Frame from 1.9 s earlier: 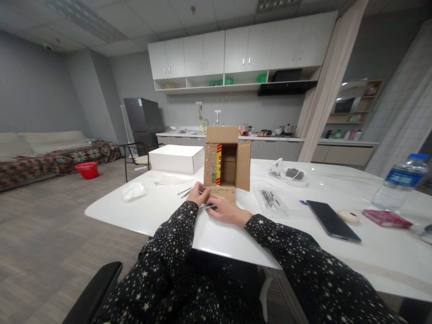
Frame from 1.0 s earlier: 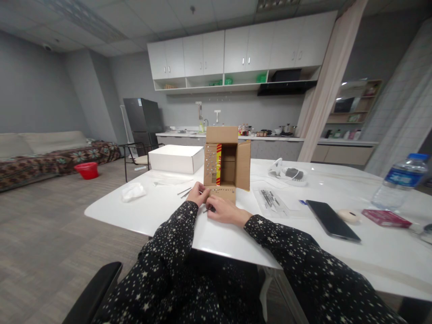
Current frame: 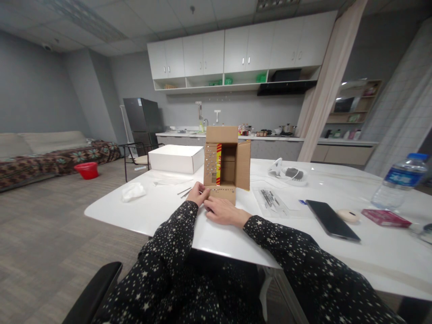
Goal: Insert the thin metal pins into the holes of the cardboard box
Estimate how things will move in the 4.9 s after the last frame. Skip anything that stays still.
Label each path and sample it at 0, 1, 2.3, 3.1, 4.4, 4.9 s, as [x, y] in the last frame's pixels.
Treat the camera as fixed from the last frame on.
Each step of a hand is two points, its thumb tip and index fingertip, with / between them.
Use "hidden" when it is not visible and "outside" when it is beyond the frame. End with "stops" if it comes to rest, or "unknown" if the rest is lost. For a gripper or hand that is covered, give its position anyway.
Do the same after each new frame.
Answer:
right hand: [209, 213]/[208, 211] [208, 211]/[207, 209] [207, 212]/[207, 212] [210, 208]/[207, 205] [214, 192]/[209, 188] [216, 189]/[211, 186]

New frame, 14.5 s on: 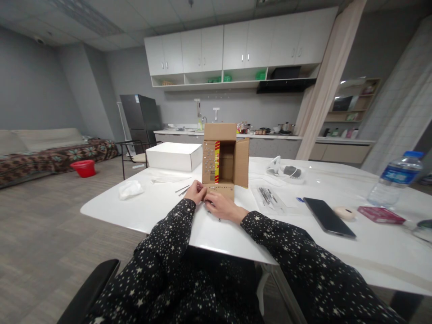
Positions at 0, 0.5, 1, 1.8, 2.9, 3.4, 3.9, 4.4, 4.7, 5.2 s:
right hand: [208, 203]/[204, 204] [207, 198]/[205, 199] [212, 190]/[208, 188] [216, 187]/[215, 187] [218, 188]/[213, 183] [215, 188]/[214, 186] [216, 187]/[214, 187] stops

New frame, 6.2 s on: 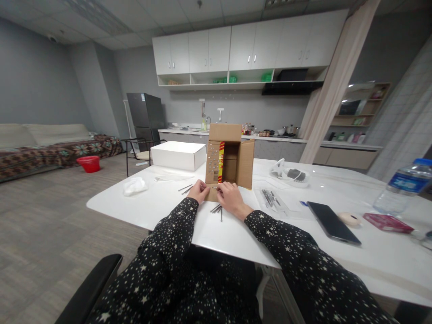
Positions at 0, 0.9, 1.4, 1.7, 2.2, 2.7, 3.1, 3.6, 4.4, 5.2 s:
thin metal pin: hidden hidden hidden hidden hidden hidden hidden hidden [215, 194] [222, 185]
right hand: [220, 192]/[218, 192] [215, 206]/[212, 206] [213, 206]/[212, 206] [213, 207]/[213, 207] [214, 205]/[212, 205] [214, 203]/[212, 203] [215, 202]/[212, 200] [215, 202]/[213, 199] [216, 199]/[213, 196] [221, 185]/[221, 184]

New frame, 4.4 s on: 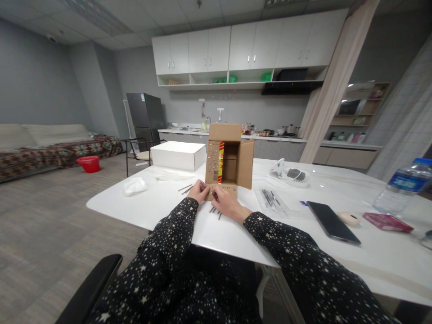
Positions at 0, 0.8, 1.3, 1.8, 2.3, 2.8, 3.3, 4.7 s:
thin metal pin: [215, 194] [222, 185] [221, 185] [218, 184] [217, 184] [217, 185] [218, 185] [220, 187]
right hand: [216, 199]/[213, 196] [221, 185]/[221, 184] [221, 186]/[220, 185] [221, 187]/[215, 183] [218, 187]/[214, 182] [218, 188]/[214, 184] [219, 187]/[216, 183] [221, 190]/[219, 190]

